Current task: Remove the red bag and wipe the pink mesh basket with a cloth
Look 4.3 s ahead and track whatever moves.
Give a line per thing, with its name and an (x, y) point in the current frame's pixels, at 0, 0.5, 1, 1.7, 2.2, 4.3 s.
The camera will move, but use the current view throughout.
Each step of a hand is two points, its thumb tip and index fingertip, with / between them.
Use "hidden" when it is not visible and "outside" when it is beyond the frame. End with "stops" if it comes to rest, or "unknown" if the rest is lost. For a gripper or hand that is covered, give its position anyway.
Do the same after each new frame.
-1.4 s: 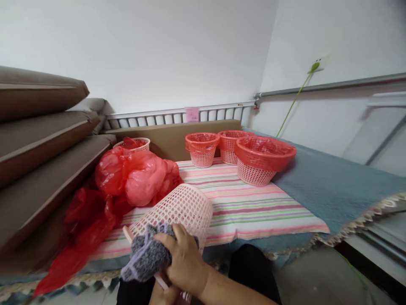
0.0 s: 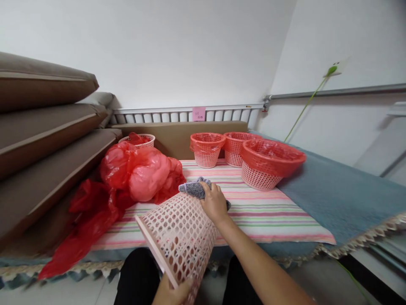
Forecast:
pink mesh basket: (181, 236) (178, 241) (188, 229) (188, 237) (184, 240) (189, 238)
gray fuzzy cloth: (197, 190) (195, 196) (144, 239) (163, 215) (201, 192) (196, 193)
left hand: (191, 271)/(185, 246) (185, 259)/(181, 234) (186, 270)/(180, 252) (188, 279)/(187, 263) (193, 281)/(192, 261) (198, 288)/(196, 256)
right hand: (204, 196)/(201, 182) (200, 203)/(198, 190) (154, 258)/(145, 238) (174, 222)/(169, 207) (204, 194)/(203, 184) (196, 207)/(197, 192)

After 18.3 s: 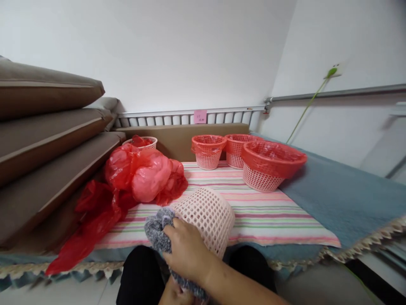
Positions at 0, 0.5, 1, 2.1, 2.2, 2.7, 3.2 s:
pink mesh basket: (199, 229) (195, 238) (203, 229) (198, 231) (194, 239) (196, 239) (202, 231)
gray fuzzy cloth: (161, 236) (222, 196) (167, 228) (185, 221) (209, 199) (221, 200) (172, 236)
left hand: (198, 279)/(200, 273) (205, 280)/(203, 248) (203, 274)/(200, 251) (219, 288)/(218, 284) (224, 287)/(222, 277) (204, 258)/(200, 230) (207, 277)/(203, 255)
right hand: (164, 252)/(164, 241) (222, 194)/(225, 190) (172, 244)/(171, 234) (192, 229)/(190, 219) (211, 207)/(210, 200) (223, 200)/(224, 194) (179, 241)/(176, 233)

